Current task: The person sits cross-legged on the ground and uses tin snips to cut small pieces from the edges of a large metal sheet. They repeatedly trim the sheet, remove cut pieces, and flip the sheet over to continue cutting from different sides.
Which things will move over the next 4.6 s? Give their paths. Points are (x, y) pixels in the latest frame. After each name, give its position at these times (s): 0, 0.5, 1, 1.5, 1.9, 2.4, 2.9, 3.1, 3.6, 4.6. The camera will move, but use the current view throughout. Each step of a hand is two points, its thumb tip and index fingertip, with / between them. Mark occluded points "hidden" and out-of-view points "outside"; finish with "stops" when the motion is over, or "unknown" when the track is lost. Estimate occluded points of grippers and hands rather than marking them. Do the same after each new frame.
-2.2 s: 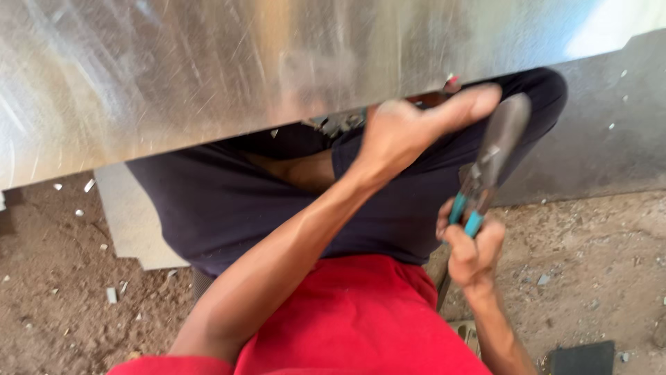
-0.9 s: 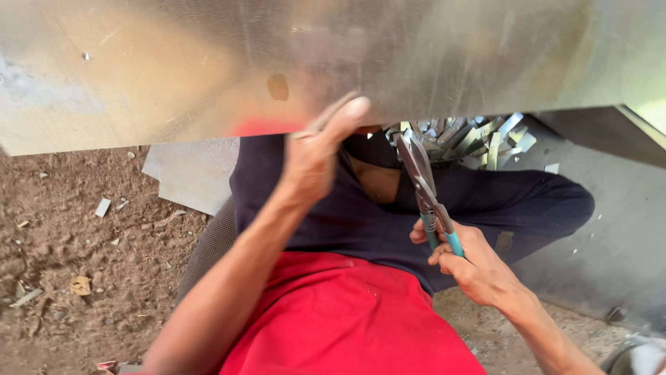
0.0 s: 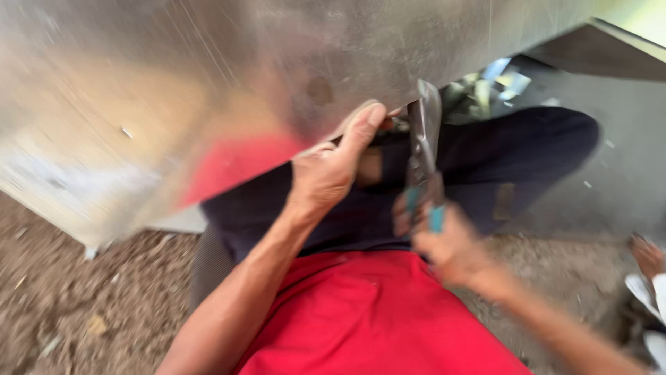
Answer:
large metal sheet with white patch: (219, 89) (244, 69) (211, 58) (251, 39) (195, 19) (402, 46) (394, 23) (376, 32) (383, 37) (473, 74)
tin snips with teal handles: (424, 167) (443, 162) (423, 237) (420, 222) (420, 222) (420, 222) (420, 222) (420, 222) (420, 222) (408, 221)
small brown notched metal gauge: (504, 200) (504, 200) (504, 200) (504, 200) (504, 200) (539, 152) (489, 181) (555, 128) (536, 134) (489, 203)
left hand: (373, 119)/(377, 104) (421, 100)/(417, 89) (415, 111)/(416, 101) (359, 163)/(345, 125) (88, 143)/(77, 161) (441, 156)/(430, 169) (453, 156)/(445, 157) (435, 159)/(429, 160) (437, 167)/(433, 162) (494, 182)/(479, 171)
right hand: (413, 230)/(393, 206) (432, 207)/(435, 200) (440, 285)/(452, 278) (441, 133)/(445, 112) (500, 188)/(514, 181) (540, 162)/(555, 160) (537, 177)/(531, 171) (540, 186)/(527, 178) (551, 183)/(547, 168) (422, 263)/(440, 260)

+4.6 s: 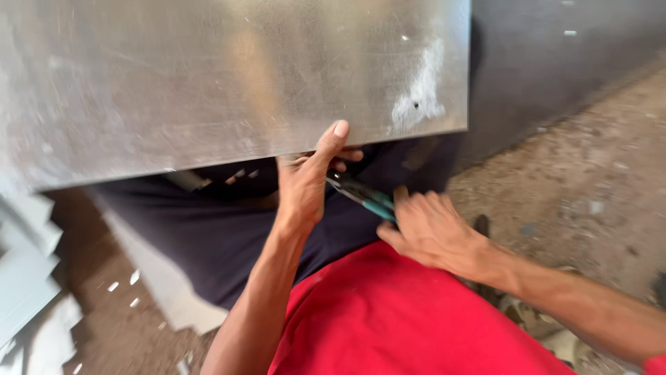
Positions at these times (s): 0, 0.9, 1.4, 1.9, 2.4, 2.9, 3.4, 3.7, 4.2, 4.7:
large metal sheet with white patch: (234, 78) (288, 80) (273, 83) (160, 119) (148, 132) (152, 118) (123, 127) (150, 113) (100, 144) (57, 185)
tin snips with teal handles: (366, 198) (423, 176) (412, 200) (326, 176) (306, 179) (295, 185) (264, 173) (327, 179) (326, 162) (243, 158)
left hand: (335, 129)/(336, 127) (397, 106)/(399, 108) (361, 110)/(362, 110) (186, 200)/(195, 200) (180, 207)/(193, 204) (200, 209)/(209, 212) (184, 209)/(198, 214) (159, 210)/(141, 208) (149, 215)/(174, 215) (95, 257)/(100, 234)
right hand: (395, 226)/(414, 211) (433, 224)/(415, 215) (412, 240)/(400, 238) (361, 219)/(334, 205) (331, 219)/(315, 210) (305, 217)/(305, 212) (291, 199)/(291, 197) (351, 204)/(350, 200) (353, 190)/(338, 189) (268, 181)/(258, 175)

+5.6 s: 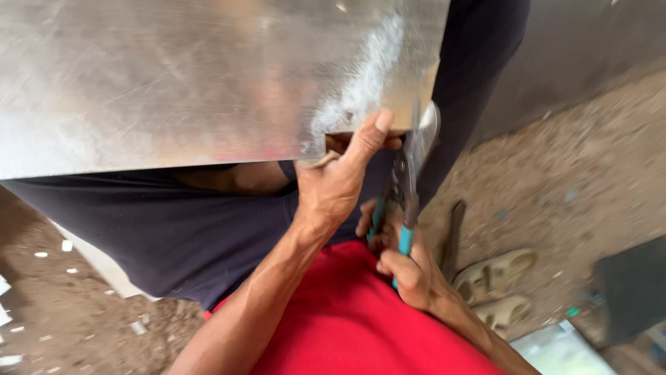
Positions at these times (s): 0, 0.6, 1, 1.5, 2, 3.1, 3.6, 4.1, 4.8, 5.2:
large metal sheet with white patch: (224, 78) (288, 81) (226, 91) (86, 160) (82, 164) (108, 156) (106, 160) (101, 167) (84, 163) (98, 145)
tin snips with teal handles: (404, 193) (417, 179) (401, 177) (319, 173) (284, 134) (276, 157) (271, 175) (255, 156) (261, 192) (409, 232)
left hand: (379, 122)/(379, 113) (418, 124)/(412, 110) (385, 136)/(385, 132) (149, 219)/(150, 201) (119, 215)/(126, 200) (132, 196)/(138, 186) (143, 189)/(152, 184) (137, 195)/(143, 185) (133, 219)/(127, 203) (204, 155)/(205, 155)
right hand: (392, 261)/(371, 214) (394, 233)/(379, 216) (374, 223)/(365, 210) (369, 224)/(344, 202) (342, 157)/(337, 146) (334, 195)/(312, 177) (311, 231)/(290, 204) (298, 192)/(295, 181) (310, 233)/(305, 224) (434, 270)/(433, 253)

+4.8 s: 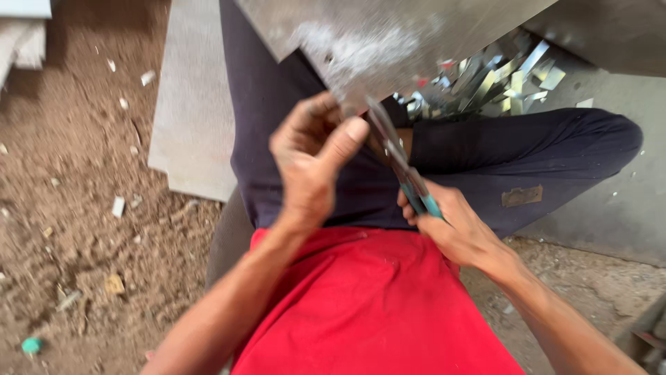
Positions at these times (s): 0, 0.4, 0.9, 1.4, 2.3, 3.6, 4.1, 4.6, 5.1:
large metal sheet with white patch: (385, 42) (379, 34) outside outside hidden hidden hidden hidden hidden
large metal sheet with embossed ring: hidden hidden hidden outside outside outside (522, 24) (514, 64) (512, 69)
tin snips with teal handles: (399, 161) (442, 262) (464, 275) stops
small brown notched metal gauge: (521, 196) (521, 196) (521, 196) (521, 196) (521, 196) (521, 196) (515, 254) (593, 235) (560, 200)
left hand: (359, 116)/(351, 98) (444, 105)/(427, 105) (377, 198)/(365, 125) (289, 19)/(288, 55) outside (526, 169)/(522, 161) (503, 187)/(588, 178) (511, 176)/(590, 176) (526, 171)/(587, 169)
right hand: (421, 220)/(412, 210) (449, 302)/(448, 289) (429, 180)/(422, 155) (485, 208)/(477, 209) outside outside (513, 261)/(517, 249) (590, 232)/(596, 228) (584, 216)/(588, 213)

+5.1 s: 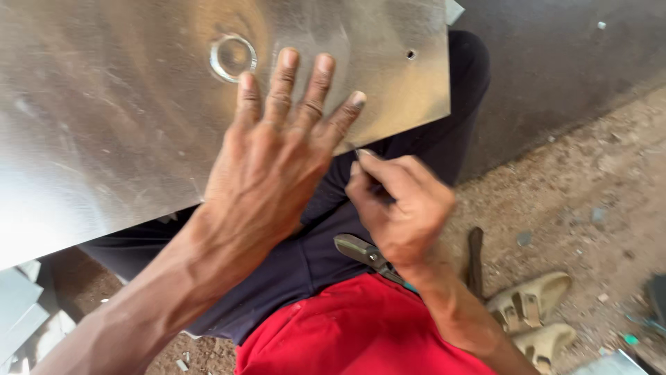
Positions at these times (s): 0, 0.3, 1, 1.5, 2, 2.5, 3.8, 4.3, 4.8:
large metal sheet with embossed ring: (187, 104) (181, 114) (194, 118) (188, 125) (194, 140) (175, 207) (170, 173) (212, 159) (198, 164)
tin snips with teal handles: (375, 258) (375, 258) (375, 258) (375, 258) (375, 258) (456, 264) (365, 221) (366, 200) (350, 201)
small brown notched metal gauge: (357, 154) (340, 170) (457, 123) (463, 141) (399, 184) stops
left hand: (299, 160)/(354, 98) (304, 164)/(358, 97) (304, 157)/(355, 102) (307, 161)/(353, 105) (330, 134)/(335, 114) (160, 294)/(167, 289) (276, 183)/(286, 171) (308, 170)/(312, 155) (310, 187)/(313, 176)
right hand: (388, 154)/(396, 142) (396, 150)/(402, 149) (458, 139)/(469, 124) (450, 129)/(461, 113) (412, 240)/(415, 207) (442, 271)/(426, 258) (371, 283)/(347, 250) (363, 265)/(345, 243) (345, 250)/(336, 238)

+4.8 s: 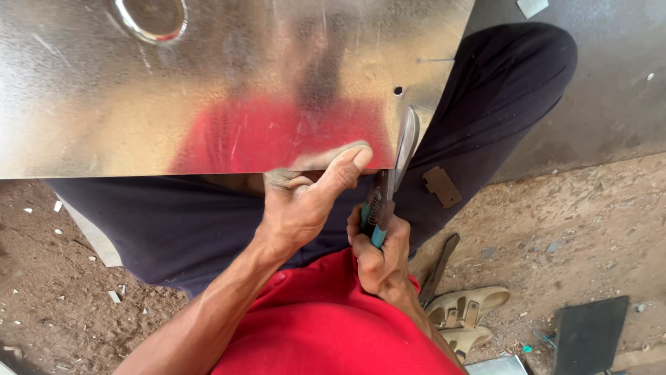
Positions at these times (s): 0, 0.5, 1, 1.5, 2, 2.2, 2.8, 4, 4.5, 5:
large metal sheet with embossed ring: (224, 85) (212, 76) (191, 37) (240, 10) (325, 27) (346, 39) (233, 95) (231, 75) (185, 46) (235, 48)
tin snips with teal handles: (387, 187) (394, 168) (451, 207) (463, 196) (485, 164) (488, 163) (432, 201) (373, 174) (417, 180) (444, 179)
thin metal offcut strip: hidden hidden hidden hidden hidden hidden hidden hidden (364, 132) (409, 126)
left hand: (357, 161)/(359, 148) (361, 176)/(364, 162) (356, 118)/(348, 103) (380, 123)/(384, 112) (495, 120)/(487, 102) (520, 110)/(515, 89) (254, 186)/(253, 179) (269, 188)/(249, 170) (358, 113)/(362, 98) (411, 111)/(413, 89)
right hand: (370, 239)/(357, 222) (363, 219)/(361, 208) (424, 263)/(413, 251) (425, 254)/(409, 214) (440, 227)/(428, 205) (442, 220)/(426, 206) (477, 250)/(442, 212) (429, 216)/(419, 203) (402, 239)/(380, 212) (412, 244)/(397, 218)

